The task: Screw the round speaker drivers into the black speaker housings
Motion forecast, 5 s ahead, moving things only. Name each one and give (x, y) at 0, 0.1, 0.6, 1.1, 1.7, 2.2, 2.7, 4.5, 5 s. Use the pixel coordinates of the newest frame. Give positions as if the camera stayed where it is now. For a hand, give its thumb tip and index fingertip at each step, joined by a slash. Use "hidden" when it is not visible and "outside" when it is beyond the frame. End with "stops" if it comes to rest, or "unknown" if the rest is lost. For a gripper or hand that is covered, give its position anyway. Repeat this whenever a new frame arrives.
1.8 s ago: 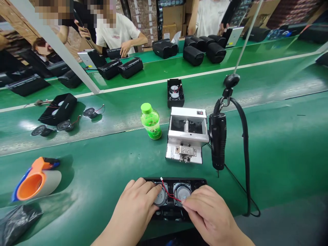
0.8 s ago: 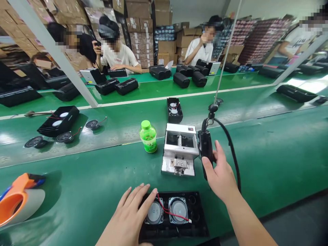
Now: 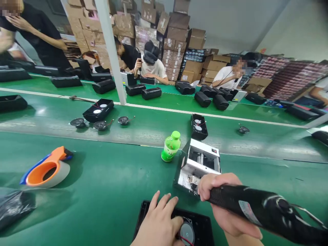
black electric screwdriver: (245, 204) (245, 191) (244, 181) (240, 172) (292, 245) (270, 223) (253, 215) (253, 197) outside
left hand: outside/(178, 222) outside/(180, 221) outside/(182, 224) outside/(184, 222) outside/(185, 220) outside/(184, 226) (184, 245)/(184, 228) outside/(186, 224) (187, 244)/(187, 223)
right hand: outside/(216, 182) (282, 230)/(215, 170) (269, 208)/(219, 167) (256, 188)/(216, 155) outside/(272, 207) outside/(236, 193) (280, 245)/(227, 192) (314, 233)/(233, 171) outside/(255, 236)

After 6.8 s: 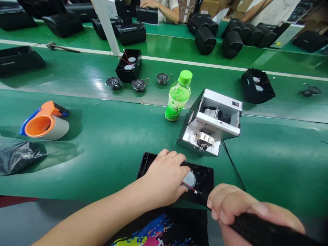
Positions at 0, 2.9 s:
black electric screwdriver: (264, 231) (228, 169)
left hand: (188, 188)/(186, 174) (182, 200)/(178, 186)
right hand: (264, 204)/(241, 230) (278, 218)/(191, 150)

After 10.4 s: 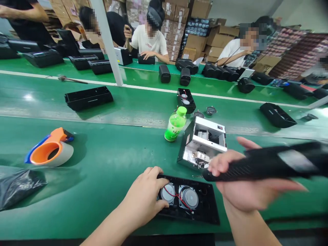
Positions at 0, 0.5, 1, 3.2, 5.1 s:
black electric screwdriver: (266, 164) (221, 216) (215, 211) (225, 230) (253, 175)
left hand: (166, 204)/(169, 184) (168, 206)/(170, 186) (168, 203)/(168, 186) (166, 207)/(168, 187) (179, 221)/(174, 199)
right hand: outside/(243, 140) outside/(211, 187) (219, 194)/(207, 194) outside/(199, 202) (298, 208)/(243, 158)

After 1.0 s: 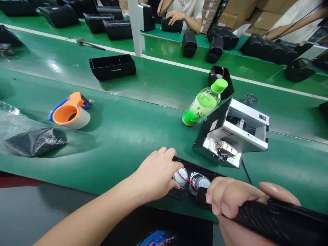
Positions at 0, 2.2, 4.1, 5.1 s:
black electric screwdriver: (272, 223) outside outside (323, 191)
left hand: (178, 185)/(180, 170) (175, 189)/(179, 171) (189, 206)/(186, 184) (191, 210)/(186, 183)
right hand: (280, 201)/(258, 197) outside/(236, 202) unknown

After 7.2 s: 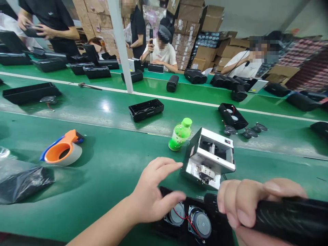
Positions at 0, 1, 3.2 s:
left hand: (184, 196)/(180, 166) outside/(163, 181) (164, 200)/(166, 204)

